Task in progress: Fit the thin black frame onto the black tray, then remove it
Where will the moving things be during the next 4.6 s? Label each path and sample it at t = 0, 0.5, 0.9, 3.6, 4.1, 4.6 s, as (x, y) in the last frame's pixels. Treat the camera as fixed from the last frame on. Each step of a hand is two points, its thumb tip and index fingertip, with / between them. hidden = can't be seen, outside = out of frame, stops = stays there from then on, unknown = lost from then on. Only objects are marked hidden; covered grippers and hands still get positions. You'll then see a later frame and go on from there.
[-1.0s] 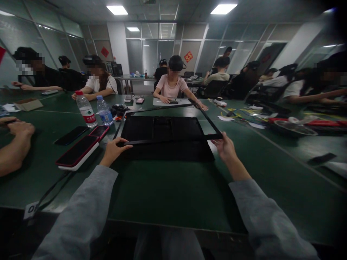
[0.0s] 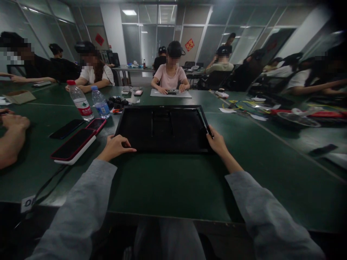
thin black rectangular frame: (163, 128) (163, 129) (164, 130) (229, 97) (175, 117) (160, 129)
left hand: (136, 150)/(128, 149) (122, 134)/(118, 130) (121, 133)/(117, 133) (109, 129)/(118, 137) (123, 129)/(120, 128) (116, 132)/(115, 136)
right hand: (206, 134)/(206, 125) (205, 134)/(206, 127) (206, 137)/(206, 129) (241, 128)/(263, 115) (223, 127)/(233, 117) (201, 138)/(203, 130)

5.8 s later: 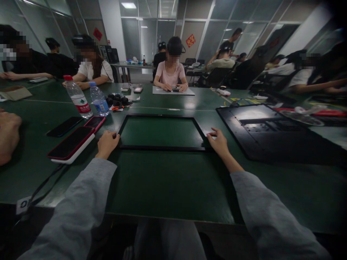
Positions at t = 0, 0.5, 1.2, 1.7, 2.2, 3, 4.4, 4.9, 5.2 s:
thin black rectangular frame: (162, 131) (162, 131) (162, 128) (162, 129) (163, 128) (166, 119) (171, 102) (170, 122) (170, 122)
black plastic tray: (272, 131) (272, 131) (272, 131) (272, 131) (272, 131) hidden (171, 128) stops
left hand: (119, 135)/(117, 135) (120, 133)/(118, 131) (118, 129)/(121, 127) (118, 135)/(119, 127) (136, 141)/(134, 135) (134, 136)/(130, 134) (130, 132)/(125, 129) (134, 138)/(132, 134) (134, 138)/(132, 134)

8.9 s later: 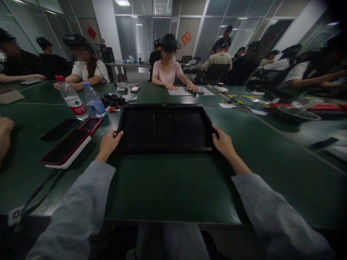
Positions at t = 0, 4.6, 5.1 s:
thin black rectangular frame: (164, 129) (272, 101) (206, 104)
left hand: (122, 132)/(118, 133) (119, 131)/(122, 139) (118, 127)/(113, 124)
right hand: (213, 134)/(211, 125) (272, 134)/(313, 126) (239, 125)/(265, 112)

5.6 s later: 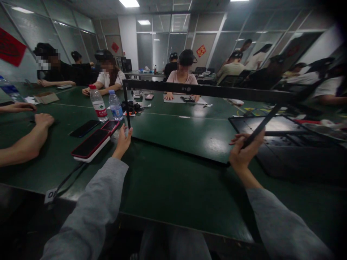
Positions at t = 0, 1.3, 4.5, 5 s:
thin black rectangular frame: (187, 121) (173, 137) (186, 102) (179, 123)
left hand: (132, 128)/(126, 123) (132, 139)/(130, 138) (141, 133)/(136, 131) (146, 143)/(143, 138)
right hand: (238, 139)/(262, 126) (215, 145)/(215, 139) (221, 138)/(224, 130) (223, 139)/(224, 131)

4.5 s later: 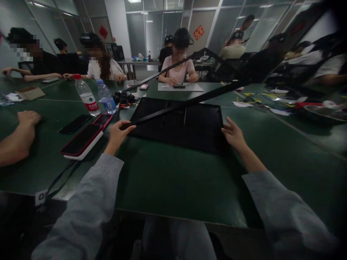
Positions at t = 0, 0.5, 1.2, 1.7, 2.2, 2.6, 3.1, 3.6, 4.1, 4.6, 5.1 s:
thin black rectangular frame: (182, 88) (175, 113) (174, 123) (171, 122) (171, 116) (171, 120) (171, 121) stops
black plastic tray: (176, 125) (176, 125) (176, 125) (176, 125) (176, 125) (176, 125) (176, 125) (171, 123) stops
left hand: (135, 126)/(130, 124) (141, 136)/(137, 132) (143, 143)/(139, 139) (129, 130)/(127, 126) (127, 127)/(126, 123) (128, 128)/(127, 124) (129, 129)/(127, 125) (127, 127)/(123, 127) (127, 125)/(125, 126) (124, 125)/(125, 128) (123, 126)/(124, 127)
right hand: (219, 126)/(222, 117) (221, 127)/(223, 119) (220, 135)/(223, 126) (218, 132)/(219, 124) (218, 128)/(219, 119) (216, 129)/(217, 121) stops

